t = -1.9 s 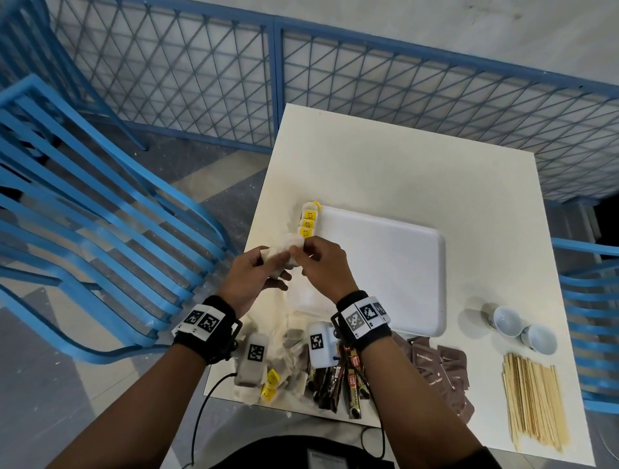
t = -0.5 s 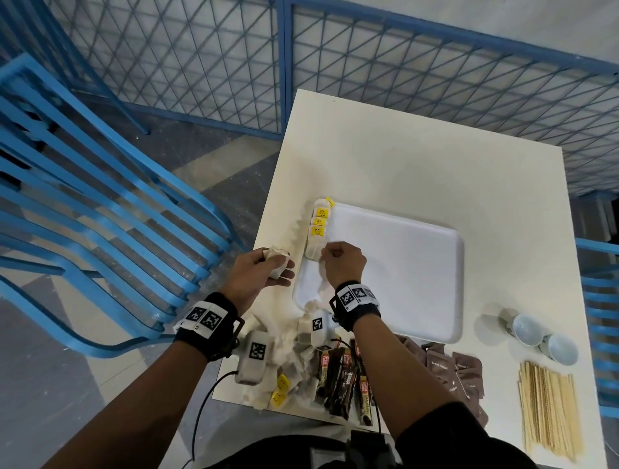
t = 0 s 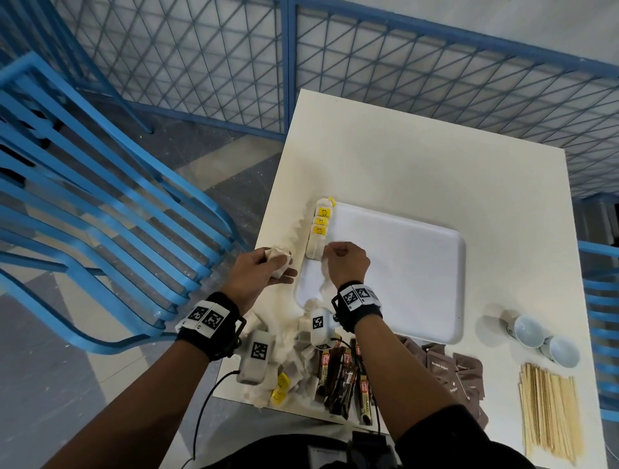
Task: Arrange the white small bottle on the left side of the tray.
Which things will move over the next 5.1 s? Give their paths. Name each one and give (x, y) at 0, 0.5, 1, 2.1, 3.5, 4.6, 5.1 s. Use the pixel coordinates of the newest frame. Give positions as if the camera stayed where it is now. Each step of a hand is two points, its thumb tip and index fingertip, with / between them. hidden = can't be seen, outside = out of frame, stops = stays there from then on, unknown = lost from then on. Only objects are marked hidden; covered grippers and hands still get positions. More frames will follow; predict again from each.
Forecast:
white tea bag: hidden (285, 246) (293, 247) (303, 241) (313, 258) (311, 258) hidden
left hand: (284, 259)/(289, 258) (292, 245)/(291, 252) (295, 256)/(295, 255) (296, 256)/(295, 259) (286, 255)/(286, 257) stops
right hand: (330, 249)/(330, 247) (295, 239)/(295, 240) (306, 237)/(307, 237) (303, 235)/(307, 241) (322, 259)/(324, 260) (315, 247)/(314, 246) (303, 242)/(300, 243)

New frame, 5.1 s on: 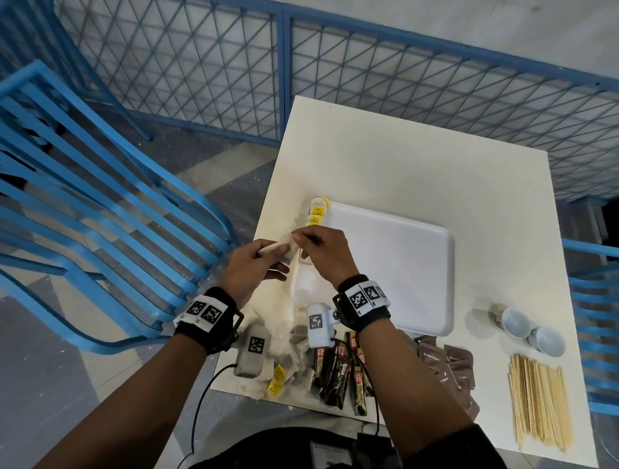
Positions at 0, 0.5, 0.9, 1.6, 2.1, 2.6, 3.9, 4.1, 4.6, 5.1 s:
white tea bag with yellow tag: (287, 244) (293, 243) (297, 248) (288, 248) (291, 240) (290, 250) (295, 247) (294, 246) (310, 254) (304, 259)
left hand: (284, 249)/(283, 253) (284, 251)/(286, 252) (291, 251)/(290, 251) (285, 245)/(284, 246) (283, 239)/(284, 235) (284, 241)/(283, 245) (287, 235)/(286, 240) (286, 235)/(285, 241) (288, 255)/(280, 261) (262, 269)/(275, 268)
right hand: (298, 236)/(295, 237) (288, 240)/(291, 238) (302, 232)/(297, 234) (313, 238)/(308, 231) (300, 236)/(298, 237) (293, 233)/(293, 239) (298, 228)/(294, 225) (300, 232)/(298, 235) (314, 246)/(315, 249) (307, 255)/(310, 256)

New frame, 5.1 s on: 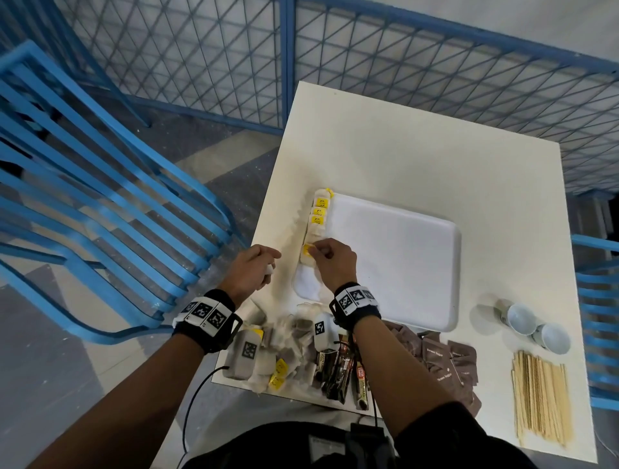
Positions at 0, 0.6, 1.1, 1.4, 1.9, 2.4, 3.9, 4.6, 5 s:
white tea bag: (269, 269) (270, 255) (279, 248) (287, 244) (294, 248) (306, 238) (309, 255) stops
white tea bag: hidden hidden hidden hidden hidden hidden hidden (280, 352) (294, 330)
white tea bag with yellow tag: hidden hidden hidden hidden hidden hidden (252, 336) (253, 334) (263, 320)
left hand: (265, 262)/(277, 262) (282, 256)/(279, 248) (288, 256)/(276, 236) (290, 252)/(286, 248) (291, 256)/(289, 261) (295, 253)/(293, 255) (253, 341)/(244, 325) (249, 343)/(252, 333) (269, 323)/(260, 323)
right hand: (310, 249)/(313, 249) (324, 254)/(327, 250) (289, 250)/(292, 246) (301, 243)/(302, 241) (303, 240)/(303, 240) (310, 250)/(315, 255) (247, 380)/(264, 347) (279, 358)/(278, 352) (291, 335)/(290, 330)

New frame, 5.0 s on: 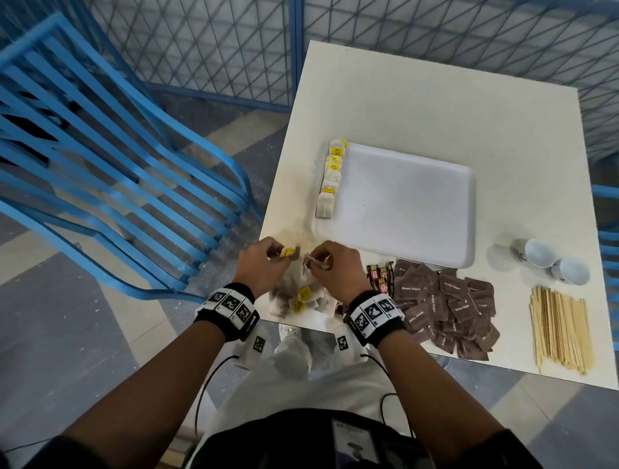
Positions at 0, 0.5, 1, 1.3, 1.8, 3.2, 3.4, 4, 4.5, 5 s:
white tea bag: (315, 261) (321, 230) (324, 198) (326, 188) (326, 182) (323, 209) (325, 203) stops
white tea bag with yellow tag: (286, 253) hidden hidden hidden hidden hidden hidden (300, 210) (304, 209) (311, 204)
left hand: (292, 255)/(284, 256) (320, 232)/(311, 224) (314, 208)/(318, 203) (317, 198)/(313, 201) (325, 199)/(316, 202) (298, 211)/(297, 214) (302, 212)/(301, 214) (306, 213)/(301, 210) (297, 204)/(301, 204) (309, 204)/(303, 204)
right hand: (313, 265)/(312, 261) (313, 235)/(314, 226) (327, 198)/(320, 202) (331, 191)/(332, 191) (330, 181)/(331, 181) (333, 213)/(337, 213) (335, 207)/(334, 205) (314, 206)/(313, 204) (313, 203)/(313, 201) (315, 199)/(319, 196)

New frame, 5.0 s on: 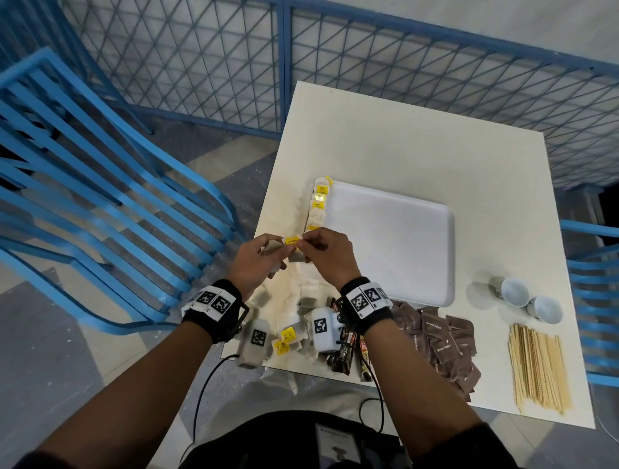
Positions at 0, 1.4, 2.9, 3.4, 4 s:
white tea bag with yellow tag: (295, 247) (301, 248) (307, 258) stops
white tea bag: hidden hidden (266, 251) (274, 246) (317, 223)
left hand: (292, 247)/(287, 246) (296, 249)/(292, 255) (272, 255)/(279, 251) (281, 249)/(289, 247) (308, 214)/(306, 220)
right hand: (299, 242)/(302, 240) (302, 237)/(301, 236) (316, 256)/(320, 255) (320, 256)/(318, 253) (331, 226)/(331, 224)

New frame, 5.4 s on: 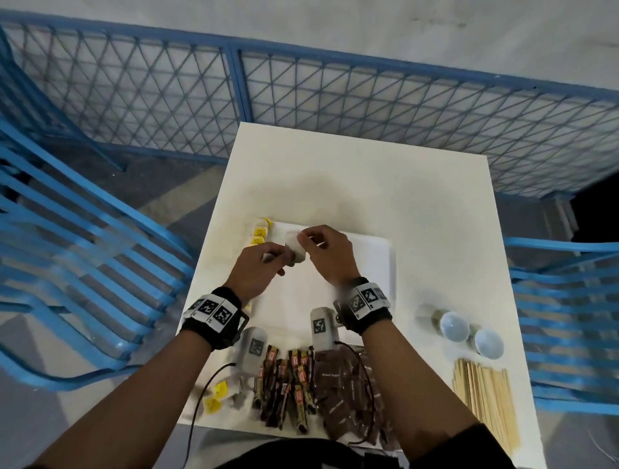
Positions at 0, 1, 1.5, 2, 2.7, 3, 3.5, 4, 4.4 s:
white tea bag: (295, 248) (275, 229) stops
white tea bag: hidden (213, 258) (218, 254) (227, 250) (244, 255) (243, 255) (248, 247) (274, 239) (272, 238)
left hand: (289, 254)/(291, 257) (220, 263)/(230, 259) (226, 257)/(234, 250) (238, 253)/(235, 242) (245, 266)/(247, 262) (240, 260)/(244, 264) (243, 254)/(243, 256) (228, 261)/(232, 261) (230, 264)/(234, 262)
right hand: (302, 237)/(303, 238) (276, 233)/(278, 234) (281, 235)/(280, 236) (247, 239)/(246, 235) (253, 242)/(254, 245) (254, 240)/(252, 247) (253, 256)/(257, 259) (271, 245)/(278, 247) (275, 242)/(280, 240)

